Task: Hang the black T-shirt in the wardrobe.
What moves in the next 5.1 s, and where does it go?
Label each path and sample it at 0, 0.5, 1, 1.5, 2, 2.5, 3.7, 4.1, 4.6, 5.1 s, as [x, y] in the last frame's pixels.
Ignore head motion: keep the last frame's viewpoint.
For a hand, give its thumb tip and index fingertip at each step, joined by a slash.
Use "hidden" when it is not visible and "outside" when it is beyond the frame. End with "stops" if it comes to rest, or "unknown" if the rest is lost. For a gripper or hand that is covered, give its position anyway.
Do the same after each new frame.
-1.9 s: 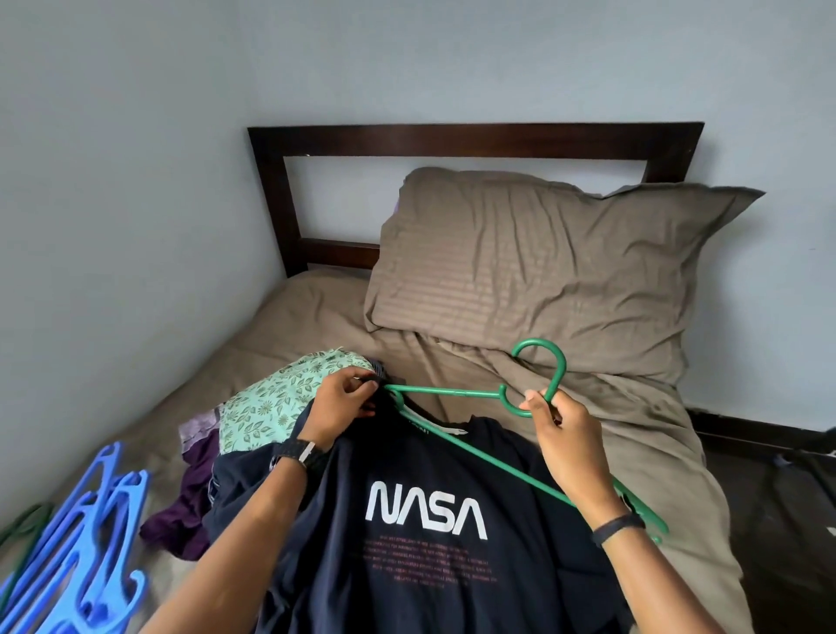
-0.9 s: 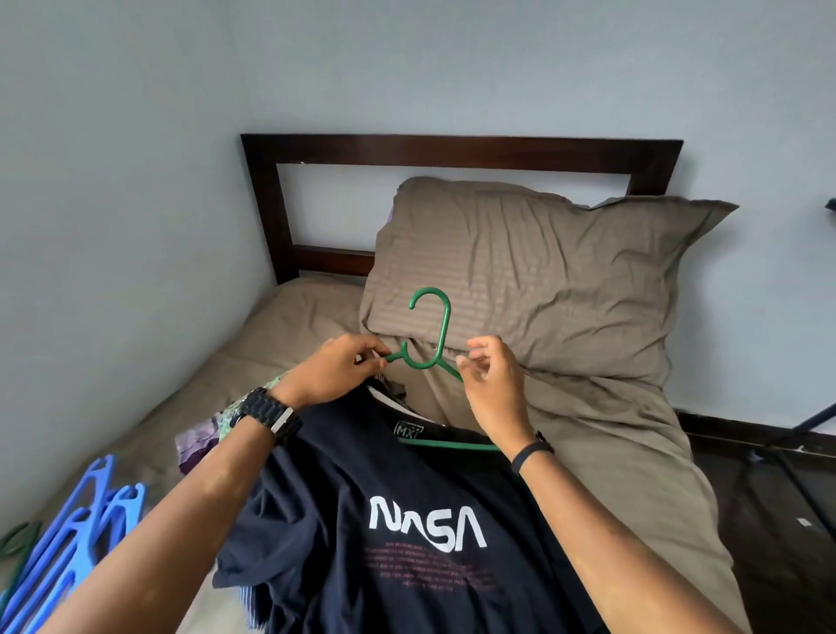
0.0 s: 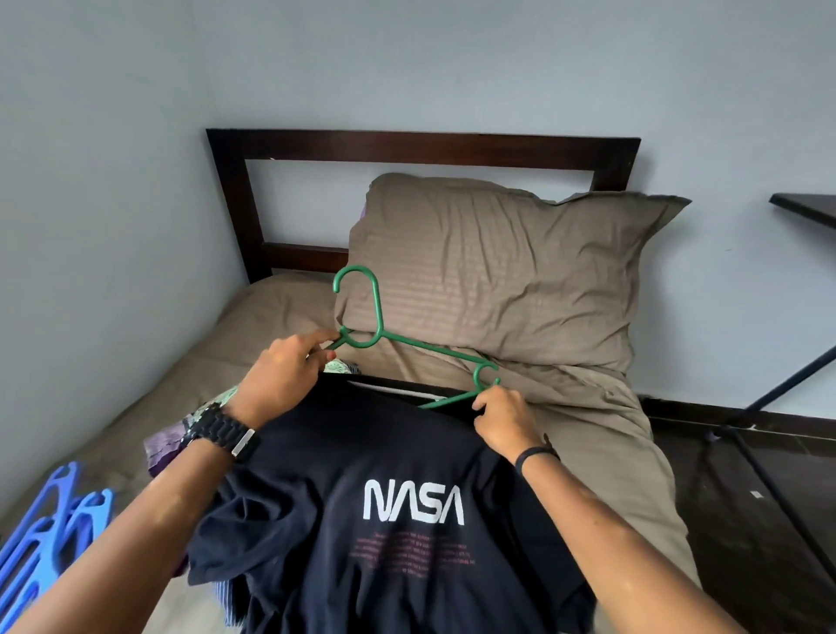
black NASA T-shirt: [408, 533] [412, 531] [411, 535] [405, 494] [425, 419] [417, 370] [509, 158] [643, 192] hidden hidden
green plastic hanger: [376, 342] [377, 352] [406, 328] [399, 269] [404, 131] [371, 4] hidden hidden hidden hidden
left hand: [331, 346]/[342, 329] [322, 352]/[341, 335] [352, 323]/[363, 314] [339, 263]/[352, 250] [294, 180]/[292, 179] [297, 34]/[298, 59] outside outside unknown
right hand: [486, 417]/[478, 416] [503, 392]/[485, 388] [511, 364]/[499, 350] [488, 287]/[472, 299] [514, 157]/[521, 184] [518, 30]/[530, 78] unknown

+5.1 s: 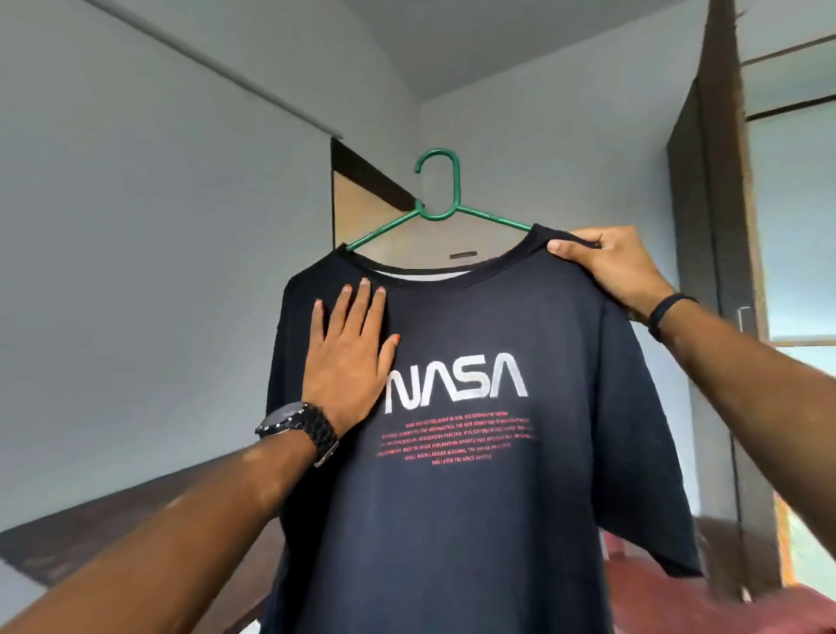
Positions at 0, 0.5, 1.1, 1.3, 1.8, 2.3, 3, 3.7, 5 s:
black NASA T-shirt: [455, 464] [613, 153] outside outside outside outside outside outside outside
green plastic hanger: [448, 214] [607, 24] outside outside outside outside outside outside outside
left hand: [395, 332]/[377, 289] [563, 115]/[545, 108] outside outside outside outside outside outside outside
right hand: [550, 244]/[545, 245] [701, 3]/[709, 21] outside outside outside outside outside outside outside

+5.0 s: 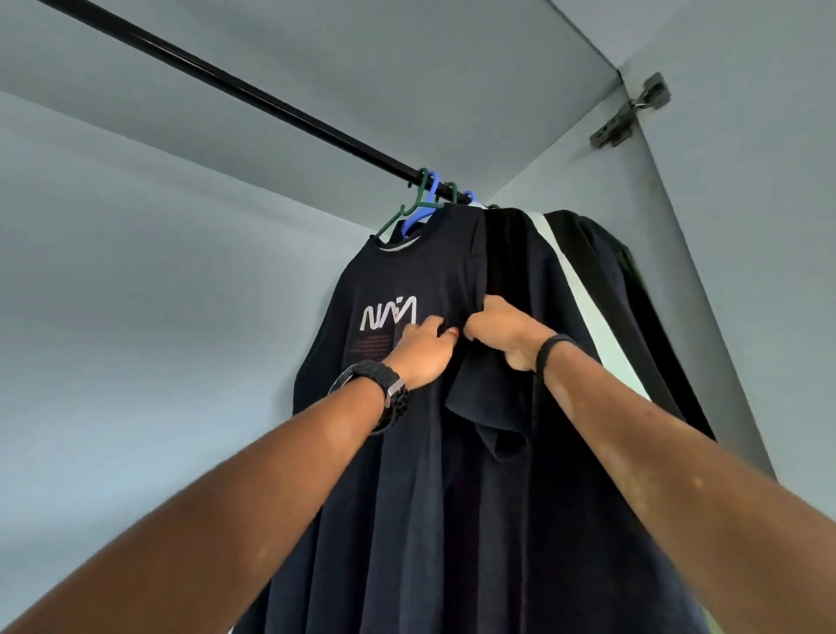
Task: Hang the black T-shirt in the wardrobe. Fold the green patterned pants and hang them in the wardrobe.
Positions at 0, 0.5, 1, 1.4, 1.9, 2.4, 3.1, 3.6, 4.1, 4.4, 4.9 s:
black NASA T-shirt: [392, 431] [382, 470] [662, 632] hidden hidden hidden hidden hidden hidden hidden hidden
left hand: [455, 326]/[446, 321] [467, 433]/[493, 389] outside unknown
right hand: [471, 333]/[449, 313] [513, 426]/[498, 397] outside unknown

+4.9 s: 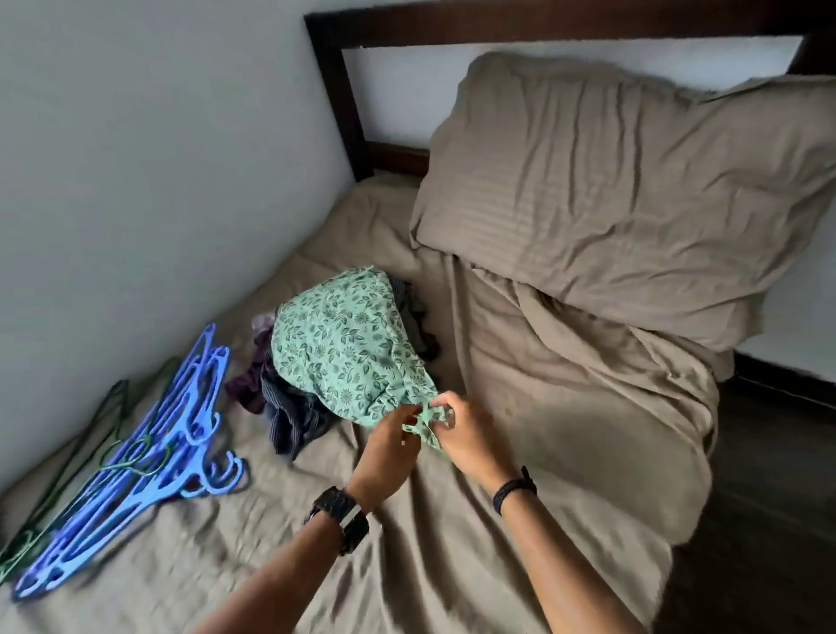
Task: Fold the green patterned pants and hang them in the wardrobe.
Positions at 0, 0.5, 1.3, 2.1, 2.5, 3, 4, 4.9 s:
green leaf-patterned pants: [350, 346] [339, 345] [331, 362] [340, 396] [392, 423] [505, 187] hidden hidden
left hand: [414, 436]/[419, 408] [375, 421]/[374, 403] [359, 480]/[358, 437] [504, 553]/[506, 495] [548, 386]/[520, 418] unknown
right hand: [436, 423]/[431, 404] [378, 455]/[376, 430] [371, 466]/[399, 455] [561, 479]/[579, 470] [555, 463]/[604, 370] unknown

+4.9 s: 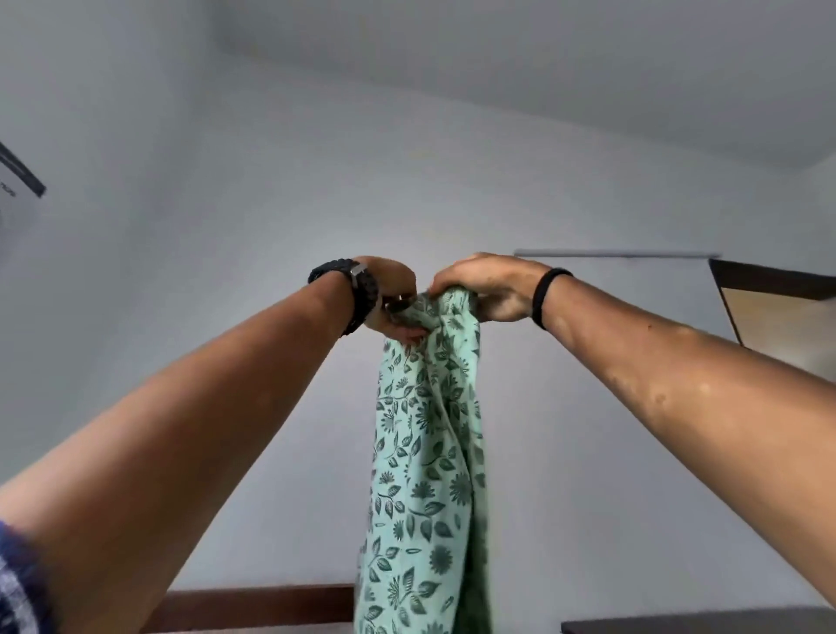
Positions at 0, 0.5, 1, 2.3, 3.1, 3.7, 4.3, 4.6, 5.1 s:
green leaf-patterned pants: [425, 497] [444, 499] [470, 441] outside outside outside outside outside outside
left hand: [422, 320]/[410, 322] [411, 325]/[405, 331] [418, 209]/[424, 193] outside unknown
right hand: [429, 296]/[430, 295] [456, 329]/[442, 311] [492, 213]/[482, 208] outside unknown

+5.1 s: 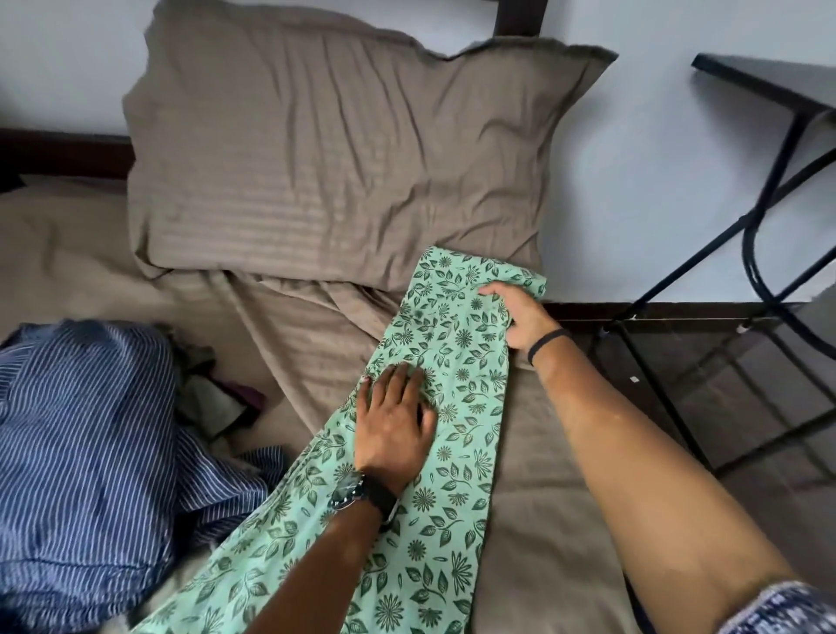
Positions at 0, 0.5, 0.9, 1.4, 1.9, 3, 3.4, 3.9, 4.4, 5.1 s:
green leaf-patterned pants: [431, 471] [438, 442] [404, 520] outside outside outside outside outside outside outside
left hand: [432, 402]/[420, 359] [433, 396]/[418, 358] [387, 404]/[403, 400] outside outside outside outside/[221, 571] [311, 505]/[319, 454] [336, 408]/[353, 383] outside
right hand: [465, 296]/[473, 301] [504, 257]/[496, 254] [466, 326]/[466, 258] outside outside outside [383, 590]/[346, 568] [419, 544]/[424, 524] [481, 451]/[475, 433] outside

